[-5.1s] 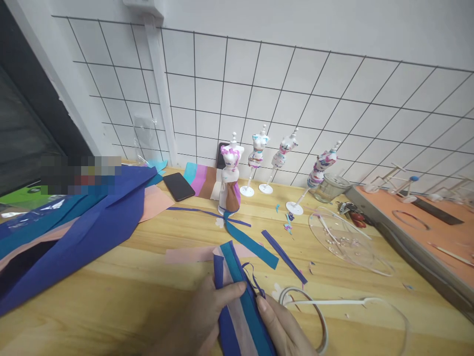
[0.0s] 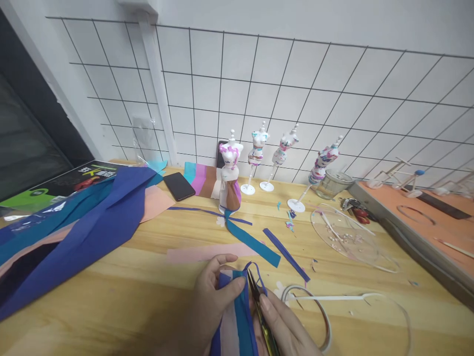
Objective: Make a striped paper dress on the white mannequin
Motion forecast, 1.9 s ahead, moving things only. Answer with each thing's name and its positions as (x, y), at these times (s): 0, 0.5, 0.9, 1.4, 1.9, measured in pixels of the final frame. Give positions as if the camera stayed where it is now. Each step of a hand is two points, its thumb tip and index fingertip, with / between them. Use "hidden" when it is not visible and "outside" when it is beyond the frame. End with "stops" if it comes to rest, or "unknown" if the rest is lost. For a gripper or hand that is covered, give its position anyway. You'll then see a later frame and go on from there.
left hand: (246, 275)/(235, 260) (249, 281)/(239, 265) stops

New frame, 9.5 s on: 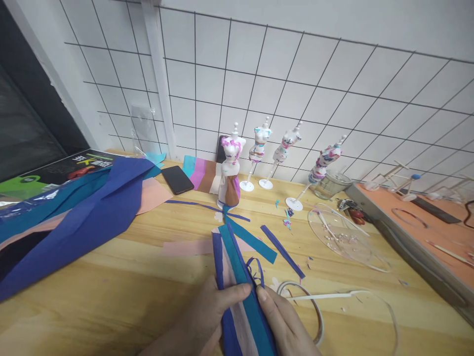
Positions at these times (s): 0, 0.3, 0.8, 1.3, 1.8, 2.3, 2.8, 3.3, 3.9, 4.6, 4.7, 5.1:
blue, pink and teal striped paper panel: (238, 297) (238, 297) (240, 297) (234, 291) (230, 285) (236, 286) (236, 287) (245, 281) (256, 240) (256, 249) stops
yellow and black thread snips: (257, 284) (257, 284) (257, 283) (262, 287) (299, 239) (305, 245) stops
thin blue paper trimming: (256, 266) (256, 266) (257, 266) (253, 262) (271, 247) (276, 244) (280, 241) hidden hidden hidden hidden hidden
left hand: (256, 285)/(261, 269) (256, 286)/(260, 269) (258, 286)/(262, 270) (249, 277)/(253, 260) (245, 278)/(248, 263) (254, 294)/(254, 290) (256, 298)/(247, 297) (253, 322)/(258, 294) (224, 243)/(223, 244) (221, 247)/(221, 249) (221, 248)/(224, 251) (224, 258)/(236, 251)
right hand: (254, 332)/(250, 287) (253, 343)/(251, 286) (260, 327)/(251, 283) (263, 312)/(253, 291) (297, 240)/(294, 240) (251, 268)/(260, 293) (270, 255)/(283, 268) (269, 243)/(275, 254) (299, 237)/(298, 243) (296, 243)/(293, 247) (297, 244)/(295, 248) (315, 235)/(314, 225)

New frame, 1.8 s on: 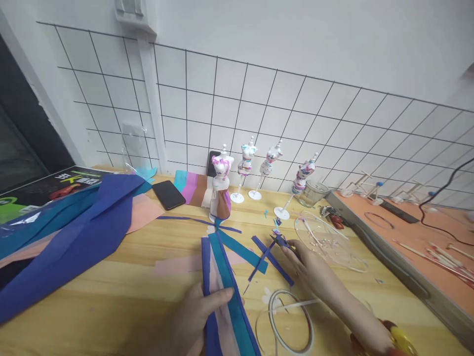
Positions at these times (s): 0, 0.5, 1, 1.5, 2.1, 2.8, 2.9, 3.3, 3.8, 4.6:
blue, pink and teal striped paper panel: (224, 299) (230, 300) (230, 300) (239, 293) (248, 252) (247, 261) (247, 261) (244, 259) (261, 290) (285, 274)
thin blue paper trimming: (263, 257) (266, 254) (270, 250) hidden hidden hidden hidden hidden (286, 231) (286, 231)
left hand: (238, 290)/(241, 275) (247, 306)/(247, 302) (249, 308)/(241, 310) (247, 333)/(251, 305) (217, 257)/(216, 259) (215, 262)/(214, 263) (215, 263)/(217, 265) (218, 272)/(229, 264) unknown
right hand: (285, 248)/(283, 248) (243, 280)/(253, 304) (260, 265)/(273, 277) (259, 254)/(265, 263) (286, 246)/(286, 251) (284, 251)/(282, 256) (285, 252)/(284, 257) (299, 243)/(299, 233) (265, 305)/(258, 302) (290, 255)/(281, 264)

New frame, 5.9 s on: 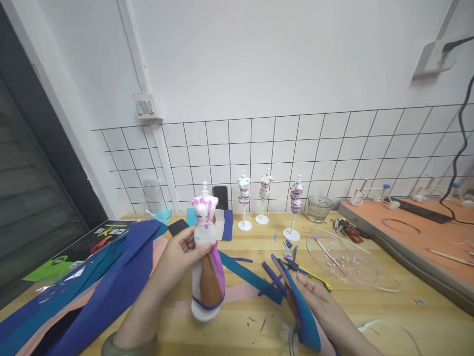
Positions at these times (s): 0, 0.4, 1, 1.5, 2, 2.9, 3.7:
blue, pink and teal striped paper panel: (302, 310) (274, 312) (260, 289) (254, 289) (254, 291) (256, 287) (270, 279)
white mannequin with pink marks and paper skirt: (207, 252) (221, 272) (222, 273) (224, 279) (223, 280) (229, 274) (207, 238)
left hand: (214, 241)/(212, 227) (232, 253)/(232, 240) (234, 255)/(237, 243) (239, 260)/(236, 238) (240, 262)/(240, 237) (235, 249)/(237, 234) (208, 230)/(208, 219)
right hand: (288, 275)/(290, 296) (272, 282)/(275, 300) (248, 256)/(263, 275) (247, 258)/(250, 274) (244, 261)/(244, 272) (245, 259)/(245, 267) (253, 250)/(257, 258)

